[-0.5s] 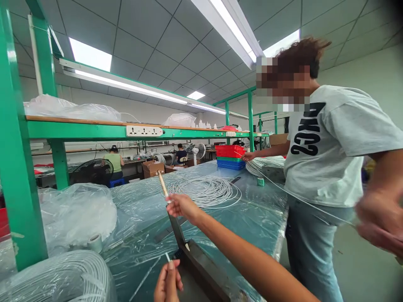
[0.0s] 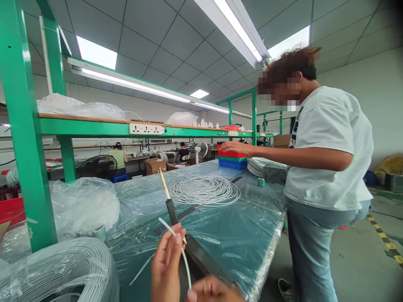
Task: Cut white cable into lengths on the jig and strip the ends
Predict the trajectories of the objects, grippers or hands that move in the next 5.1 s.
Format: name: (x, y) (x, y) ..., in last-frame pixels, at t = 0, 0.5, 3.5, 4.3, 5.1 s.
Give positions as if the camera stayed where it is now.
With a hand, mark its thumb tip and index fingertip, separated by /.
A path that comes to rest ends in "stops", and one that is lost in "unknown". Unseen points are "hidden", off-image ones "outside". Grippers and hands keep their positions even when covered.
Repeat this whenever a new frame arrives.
white cable: (184, 256) (210, 245) hidden (195, 267) (186, 261)
cutter lever with wooden handle: (169, 202) (169, 202) (169, 200) (216, 249) (188, 214)
left hand: (179, 239)/(177, 230) (164, 273)/(174, 271) unknown
right hand: (196, 265)/(191, 284) (257, 194)/(258, 198) (162, 178)/(160, 187) (237, 265)/(223, 248) unknown

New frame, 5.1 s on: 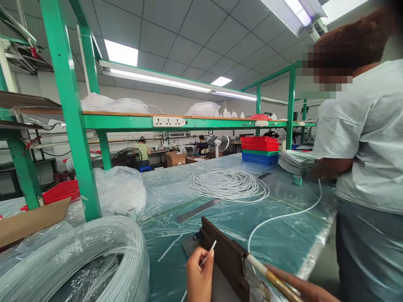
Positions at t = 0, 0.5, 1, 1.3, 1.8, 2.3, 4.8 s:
white cable: (210, 252) (209, 244) (208, 242) (192, 244) (233, 234) (237, 246) hidden
cutter lever with wooden handle: (214, 207) (199, 191) (190, 191) stops
left hand: (212, 249)/(210, 266) (209, 246)/(209, 263) (206, 243)/(208, 258) (191, 235)/(194, 237) (228, 260)/(220, 237) (179, 267)/(188, 261) unknown

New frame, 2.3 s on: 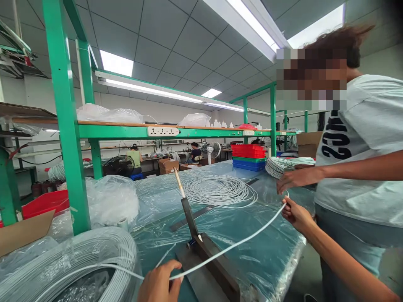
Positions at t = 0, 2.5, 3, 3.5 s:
cutter lever with wooden handle: (184, 200) (184, 200) (187, 197) (223, 226)
right hand: (283, 194)/(284, 203) (181, 177)/(180, 185) (188, 170)/(181, 184) (227, 209)/(222, 219)

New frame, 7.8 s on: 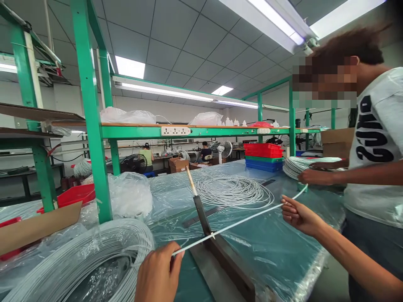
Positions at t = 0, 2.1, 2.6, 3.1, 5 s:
white cable: (228, 227) (255, 246) (243, 250) (237, 250) (212, 245)
cutter lever with wooden handle: (196, 197) (196, 197) (196, 197) (197, 196) (248, 249)
left hand: (179, 251)/(184, 258) (227, 261)/(227, 266) (219, 266)/(223, 271) (217, 259)/(224, 267) (211, 242)/(212, 256)
right hand: (281, 193)/(287, 202) (183, 253)/(165, 269) (196, 177)/(195, 183) (193, 171)/(190, 182) (278, 272)/(261, 249)

